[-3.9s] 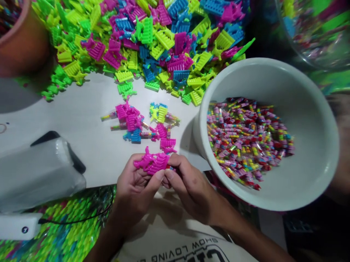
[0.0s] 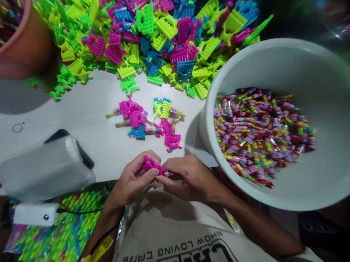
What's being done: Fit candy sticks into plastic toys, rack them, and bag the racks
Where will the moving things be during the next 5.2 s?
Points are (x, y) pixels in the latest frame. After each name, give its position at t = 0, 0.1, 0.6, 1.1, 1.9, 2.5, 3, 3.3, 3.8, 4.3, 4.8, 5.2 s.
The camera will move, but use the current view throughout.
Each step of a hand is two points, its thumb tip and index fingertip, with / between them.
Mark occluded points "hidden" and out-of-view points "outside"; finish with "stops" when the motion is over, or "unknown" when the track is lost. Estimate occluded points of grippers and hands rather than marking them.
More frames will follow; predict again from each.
pink plastic toy: (154, 167) (154, 169) (152, 174) (150, 171) (155, 172) (155, 179) (157, 182) (156, 183) (152, 183) (152, 182) (154, 183) (156, 188)
wrapped candy stick: (168, 174) (167, 177) (165, 183) (166, 181) (168, 177) (170, 183) (174, 186) (172, 187) (166, 186) (166, 188) (171, 189) (177, 195)
left hand: (157, 168)/(158, 169) (157, 171)/(158, 171) (160, 179)/(156, 176) (159, 174)/(152, 173) (166, 171)/(160, 175) (169, 177)/(160, 180) (171, 175)/(162, 181) (170, 178)/(160, 184) (165, 174)/(157, 182) (160, 175)/(153, 181) (166, 182)/(155, 186) (169, 190)/(159, 191)
right hand: (159, 178)/(166, 185) (160, 181)/(165, 186) (161, 187)/(162, 188) (160, 181)/(161, 183) (159, 185)/(161, 186) (162, 190)/(163, 187) (169, 194)/(175, 193) (168, 194)/(165, 192) (165, 195)/(160, 187) (162, 198)/(155, 190) (163, 198)/(164, 197) (163, 211)/(169, 206)

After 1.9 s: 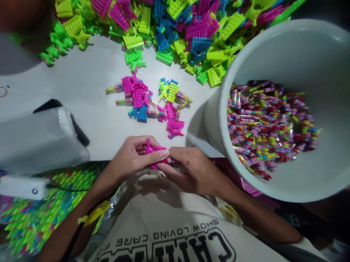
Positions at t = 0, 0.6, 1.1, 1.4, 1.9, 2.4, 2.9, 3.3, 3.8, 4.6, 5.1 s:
pink plastic toy: (156, 153) (155, 160) (157, 163) (156, 164) (153, 164) (152, 163) (153, 164) (156, 169) (159, 177) (154, 172) (152, 169)
wrapped candy stick: (170, 160) (171, 166) (174, 169) (172, 169) (166, 168) (167, 169) (171, 171) (177, 177) (180, 183) (173, 178) (170, 173)
left hand: (169, 153)/(161, 157) (172, 158)/(160, 162) (174, 157)/(162, 164) (172, 159)/(159, 166) (167, 155)/(157, 164) (163, 155)/(153, 162) (168, 163)/(154, 167) (169, 172)/(158, 173) (170, 184)/(157, 184) (169, 170)/(156, 175) (167, 166)/(154, 171)
right hand: (159, 166)/(160, 168) (162, 172)/(162, 170) (168, 176)/(174, 176) (168, 175)/(165, 174) (165, 176)/(159, 169) (163, 178)/(155, 170) (162, 179)/(164, 179) (162, 191)/(168, 187) (164, 199)/(172, 194) (162, 187)/(170, 185) (158, 182)/(168, 182)

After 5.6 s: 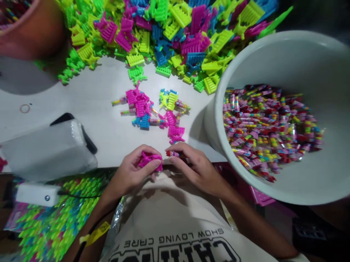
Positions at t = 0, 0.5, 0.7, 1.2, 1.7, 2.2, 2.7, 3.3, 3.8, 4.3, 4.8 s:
pink plastic toy: (151, 160) (155, 153) (157, 154) (158, 154) (155, 152) (150, 150) (150, 150) (150, 149) (138, 142) stops
wrapped candy stick: (173, 154) (163, 151) (163, 152) (162, 154) (161, 152) (161, 151) (160, 152) (155, 149) (152, 146) stops
green plastic toy: (137, 74) (137, 74) (137, 74) (137, 74) (137, 74) (137, 74) (137, 74) (137, 74) (137, 74) (137, 79) (128, 66)
left hand: (159, 159)/(159, 158) (155, 153)/(159, 152) (156, 154)/(160, 152) (155, 157)/(162, 154) (153, 155)/(158, 152) (153, 146)/(152, 142) (153, 142)/(152, 143) (154, 142)/(154, 142) (134, 108)/(133, 105) (138, 75)/(127, 71) (133, 69)/(127, 61)
right hand: (171, 157)/(165, 155) (162, 153)/(163, 156) (163, 155)/(162, 157) (160, 160)/(166, 161) (160, 154)/(165, 157) (162, 153)/(159, 150) (156, 157)/(157, 152) (151, 160)/(160, 153) (244, 142)/(236, 129) (230, 126)/(229, 123) (243, 132)/(228, 126)

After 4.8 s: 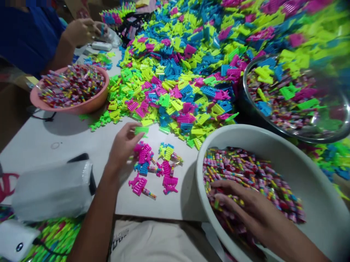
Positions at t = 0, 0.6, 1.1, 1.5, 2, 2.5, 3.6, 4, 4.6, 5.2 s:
green plastic toy: (142, 131) (165, 196) (147, 223) (148, 213) (160, 204) (159, 165) (153, 172) stops
wrapped candy stick: hidden (226, 183) (169, 222) (160, 214) (179, 203) hidden hidden hidden (168, 174) (168, 174)
green plastic toy: (165, 130) (165, 130) (165, 130) (165, 130) (165, 130) (165, 130) (158, 118) (159, 171) (167, 199) (164, 205)
wrapped candy stick: hidden hidden hidden hidden hidden hidden hidden (238, 179) (181, 198) (179, 201)
left hand: (145, 134)/(142, 128) (173, 206)/(162, 188) (150, 241)/(152, 218) (147, 228)/(153, 215) (158, 212)/(165, 194) (163, 150)/(165, 146) (157, 119)/(155, 114) (168, 179)/(164, 172) (177, 203)/(174, 198) (173, 213)/(168, 218)
right hand: (219, 195)/(210, 186) (227, 192)/(215, 175) (164, 254)/(151, 242) (152, 228)/(148, 220) (168, 202)/(166, 204) (213, 194)/(211, 183) (239, 198)/(234, 198) (248, 197)/(238, 188) (193, 214)/(183, 202) (190, 220)/(174, 210)

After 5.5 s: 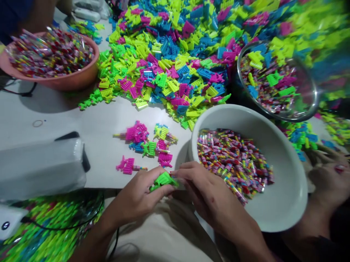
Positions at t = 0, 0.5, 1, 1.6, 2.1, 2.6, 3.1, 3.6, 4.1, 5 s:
green plastic toy: (163, 180) (159, 173) (157, 178) (159, 187) (164, 193) (135, 163) (119, 149) stops
wrapped candy stick: (174, 175) (172, 172) (170, 175) (177, 179) (177, 181) (150, 158) (130, 155) stops
yellow plastic toy: (142, 104) (142, 104) (142, 104) (142, 104) (142, 104) (142, 104) (142, 104) (141, 102) (131, 114) (158, 167)
wrapped candy stick: hidden hidden hidden hidden hidden hidden hidden (224, 162) (221, 164) (181, 169)
left hand: (174, 186)/(169, 191) (170, 175)/(165, 173) (168, 182)/(160, 182) (161, 166)/(158, 183) (167, 172)/(160, 189) (142, 157)/(142, 163) (144, 107)/(138, 100) (142, 109)/(134, 100) (140, 116)/(135, 114) (162, 166)/(165, 160)
right hand: (185, 183)/(172, 179) (178, 180)/(170, 172) (174, 176)/(169, 177) (172, 181)/(170, 178) (176, 184)/(175, 183) (213, 165)/(208, 153) (206, 172)/(204, 174) (218, 168)/(220, 165) (227, 162)/(221, 158) (180, 171)/(175, 170)

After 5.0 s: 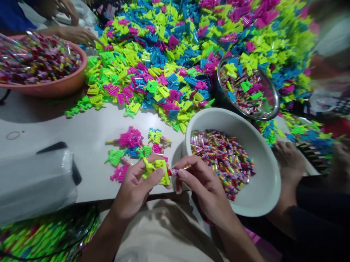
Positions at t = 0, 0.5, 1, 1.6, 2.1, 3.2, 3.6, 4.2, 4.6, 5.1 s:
yellow plastic toy: (156, 171) (160, 178) (141, 170) (143, 166) (143, 166) hidden hidden hidden hidden hidden
wrapped candy stick: (178, 170) (175, 178) (161, 173) (154, 174) (154, 174) hidden hidden hidden hidden hidden
yellow plastic toy: (133, 108) (133, 108) (133, 108) (133, 108) (133, 104) (150, 173) (156, 173) (155, 179) (155, 179) (151, 175)
wrapped candy stick: hidden hidden hidden hidden hidden (177, 167) (179, 171) (177, 177) (176, 178) (169, 175)
left hand: (163, 169)/(165, 162) (169, 172)/(167, 166) (146, 162)/(141, 153) (138, 109)/(133, 103) (135, 110)/(131, 103) (159, 166)/(160, 161) (164, 169)/(164, 164) (167, 172)/(164, 169) (167, 176)/(165, 173) (159, 170)/(157, 167)
right hand: (180, 171)/(175, 171) (184, 181)/(178, 178) (192, 178)/(182, 168) (204, 169)/(201, 171) (201, 170)/(199, 172) (175, 165)/(170, 165) (174, 170)/(170, 171) (173, 180)/(168, 177) (173, 180)/(169, 179) (165, 177)/(162, 177)

